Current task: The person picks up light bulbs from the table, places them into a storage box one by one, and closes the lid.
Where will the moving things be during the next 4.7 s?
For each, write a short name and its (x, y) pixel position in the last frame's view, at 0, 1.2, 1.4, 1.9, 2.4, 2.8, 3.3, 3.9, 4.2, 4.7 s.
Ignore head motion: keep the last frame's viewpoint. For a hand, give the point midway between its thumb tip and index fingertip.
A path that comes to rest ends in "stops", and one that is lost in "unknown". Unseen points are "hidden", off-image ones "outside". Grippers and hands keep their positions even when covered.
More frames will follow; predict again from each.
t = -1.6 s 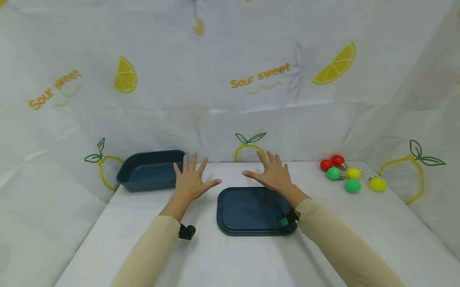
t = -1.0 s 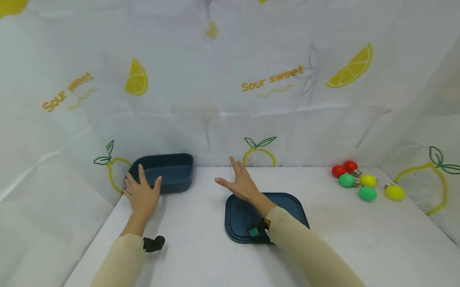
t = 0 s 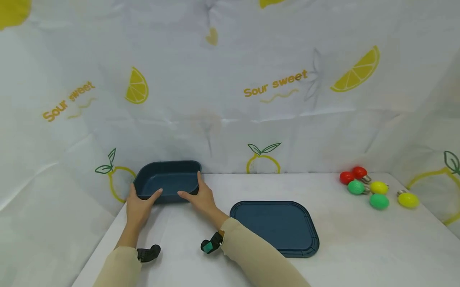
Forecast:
dark blue storage box: (167, 181) (197, 181) (204, 181) (227, 180) (248, 179) (267, 178) stops
left hand: (148, 188) (180, 184) (187, 183) (212, 182) (233, 183) (251, 183) (244, 178) (245, 173) (244, 173) (248, 185)
right hand: (194, 181) (225, 180) (233, 180) (258, 180) (280, 180) (300, 179) stops

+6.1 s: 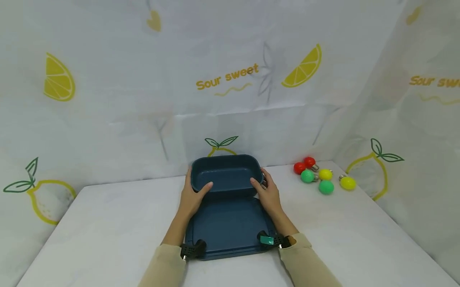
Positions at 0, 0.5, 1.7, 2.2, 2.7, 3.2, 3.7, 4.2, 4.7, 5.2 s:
green light bulb: (326, 187) (326, 187) (326, 187) (326, 187) (324, 187) (323, 188) (323, 187) (315, 175) (281, 157) (259, 149)
right hand: (262, 173) (267, 177) (326, 173) (331, 180) (327, 185) (325, 187) (324, 184) (316, 168) (280, 152) (258, 143)

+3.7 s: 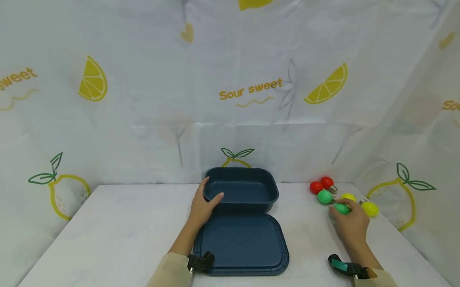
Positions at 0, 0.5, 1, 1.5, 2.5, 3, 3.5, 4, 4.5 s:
green light bulb: (342, 208) (334, 194) (299, 172) (277, 162) (259, 180) (254, 184) stops
right hand: (342, 205) (335, 187) (298, 167) (276, 156) (257, 177) (252, 184) (252, 187) stops

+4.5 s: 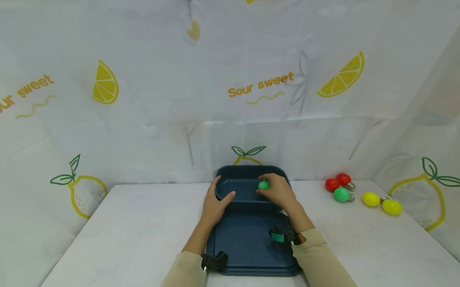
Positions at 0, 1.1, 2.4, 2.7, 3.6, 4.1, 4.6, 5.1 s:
green light bulb: (264, 185) (264, 182) (258, 183) (257, 186) (258, 188) (259, 194) stops
right hand: (263, 186) (265, 184) (261, 184) (261, 187) (261, 186) (264, 182) (284, 171) (298, 174)

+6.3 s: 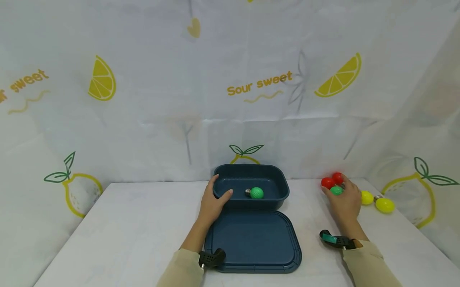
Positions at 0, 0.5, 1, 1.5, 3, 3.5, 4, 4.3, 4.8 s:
green light bulb: (336, 191) (335, 191) (335, 191) (337, 186) (287, 162) (271, 172) (266, 178) stops
right hand: (340, 183) (342, 187) (340, 187) (339, 181) (285, 159) (267, 170) (263, 178) stops

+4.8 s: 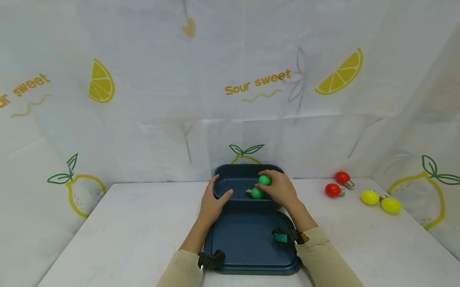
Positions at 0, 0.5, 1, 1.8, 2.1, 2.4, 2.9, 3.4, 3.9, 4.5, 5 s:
green light bulb: (264, 180) (264, 182) (265, 184) (261, 191) stops
red light bulb: (333, 191) (333, 191) (333, 191) (333, 191) (333, 191) (333, 191) (333, 191) (328, 188) (324, 186) (310, 185) (307, 184)
right hand: (262, 181) (262, 182) (262, 182) (263, 182) (271, 177) (292, 168) (310, 168) (323, 176) (325, 179) (314, 180) (312, 182)

